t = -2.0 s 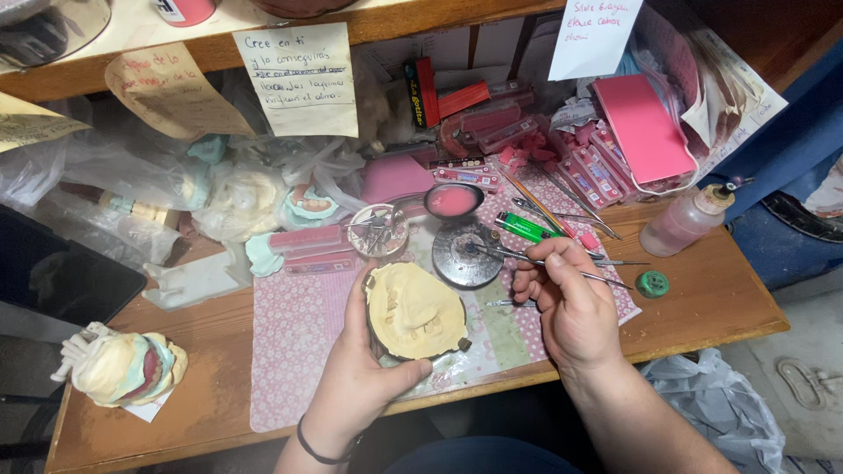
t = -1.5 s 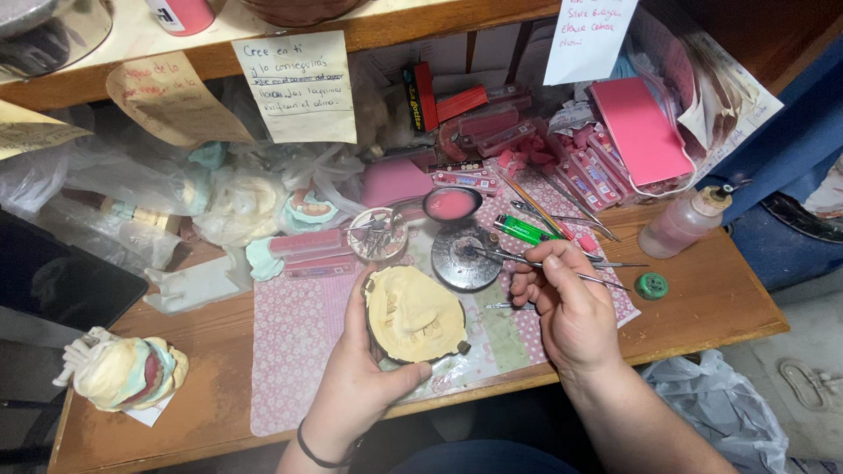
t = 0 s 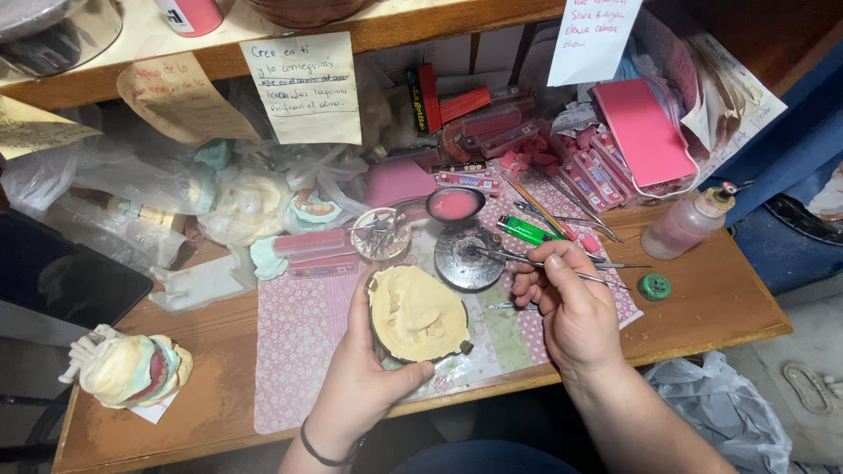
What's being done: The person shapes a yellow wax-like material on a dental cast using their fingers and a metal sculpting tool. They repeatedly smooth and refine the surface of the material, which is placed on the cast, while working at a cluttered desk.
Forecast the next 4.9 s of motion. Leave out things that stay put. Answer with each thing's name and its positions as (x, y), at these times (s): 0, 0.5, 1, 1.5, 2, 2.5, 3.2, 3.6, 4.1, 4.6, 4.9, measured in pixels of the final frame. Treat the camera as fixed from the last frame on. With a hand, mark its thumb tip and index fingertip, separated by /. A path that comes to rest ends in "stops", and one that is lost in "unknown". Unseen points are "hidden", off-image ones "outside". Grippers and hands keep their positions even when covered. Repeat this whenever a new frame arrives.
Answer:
metal sculpting tool: (551, 267) (550, 268) (549, 267) (548, 267) (548, 267) (549, 267) (549, 267) (548, 267) (540, 336) (529, 352) (528, 352)
right hand: (550, 256)/(535, 257) (549, 257)/(534, 256) (550, 257)/(535, 257) (551, 257)/(536, 255) (551, 256)/(536, 256) (551, 257)/(536, 256) (549, 257)/(535, 256) (549, 257)/(534, 256) (549, 335)/(525, 330) (525, 352)/(505, 347) (524, 351)/(504, 348)

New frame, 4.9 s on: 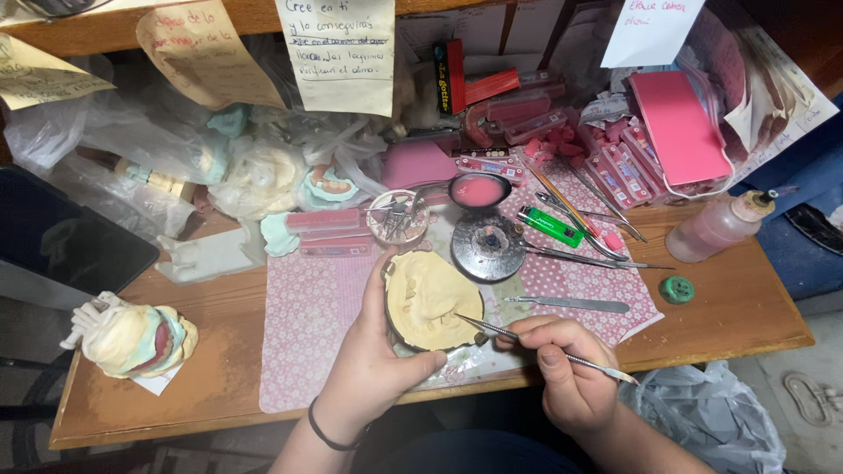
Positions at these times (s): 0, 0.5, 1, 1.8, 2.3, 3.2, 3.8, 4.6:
metal sculpting tool: (549, 348) (544, 348) (538, 335) (533, 342) (533, 326) (535, 323) (545, 339) (538, 365)
right hand: (546, 347)/(524, 342) (531, 341)/(514, 341) (516, 326)/(505, 333) (526, 342)/(492, 331) (518, 320)/(492, 317) (513, 312)/(497, 312) (533, 334)/(496, 322) (529, 370)/(497, 342)

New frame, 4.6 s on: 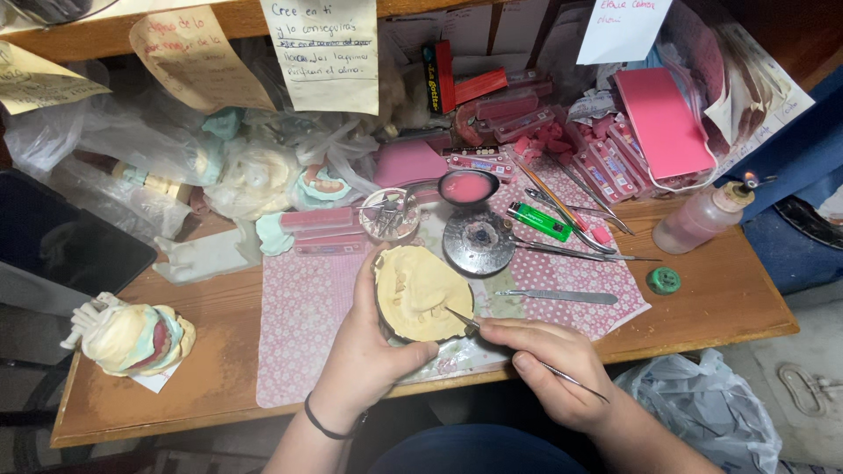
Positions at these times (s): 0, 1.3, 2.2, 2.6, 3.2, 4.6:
metal sculpting tool: (527, 354) (544, 332) (563, 245) stops
right hand: (518, 359)/(487, 332) (533, 325)/(508, 324) (570, 232)/(539, 233) (575, 234)/(544, 236) stops

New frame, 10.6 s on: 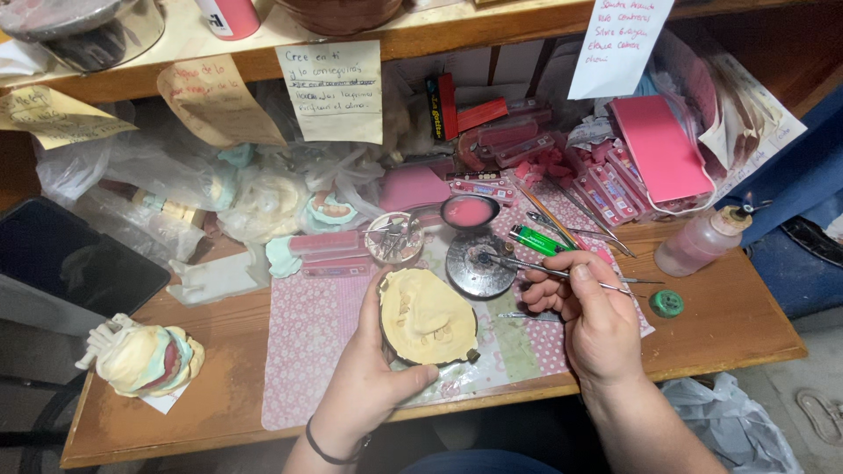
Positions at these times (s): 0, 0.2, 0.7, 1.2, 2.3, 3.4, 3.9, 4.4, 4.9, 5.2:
metal sculpting tool: (560, 274) (560, 274) (559, 273) (560, 273) (560, 273) (533, 358) (516, 354) (513, 339) (511, 359) (508, 354)
right hand: (578, 265)/(550, 265) (578, 265)/(549, 265) (577, 265)/(549, 265) (578, 265)/(551, 264) (580, 264)/(551, 263) (540, 363)/(519, 357) (508, 351)/(501, 356) (493, 334)/(486, 341) (491, 357)/(475, 355) (494, 351)/(474, 346)

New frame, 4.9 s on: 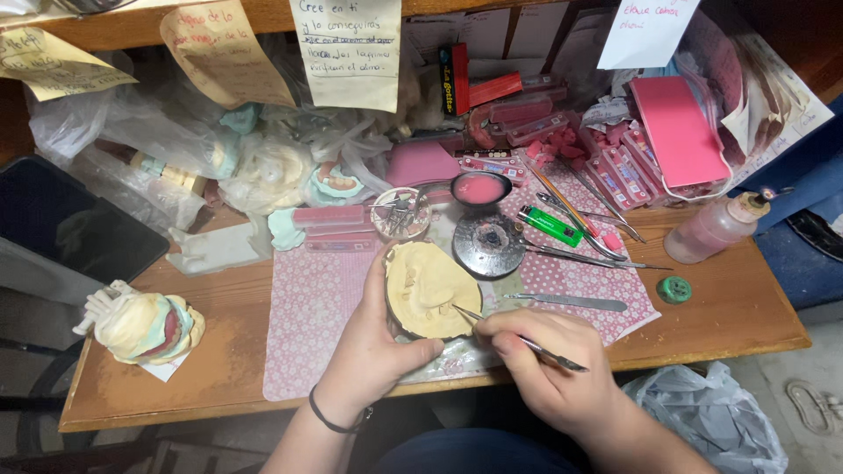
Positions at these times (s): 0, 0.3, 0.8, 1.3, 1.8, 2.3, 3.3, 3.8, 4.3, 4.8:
metal sculpting tool: (520, 338) (518, 333) (511, 299) (521, 289) (540, 333) (534, 358) (541, 357) (545, 353) (550, 339) (562, 336)
right hand: (501, 335)/(483, 334) (504, 330)/(483, 325) (502, 297)/(488, 302) (502, 282)/(502, 296) (526, 328)/(495, 315) (526, 361)/(497, 336) (531, 357)/(502, 337) (535, 351)/(506, 333) (542, 333)/(511, 321) (548, 327)/(516, 322)

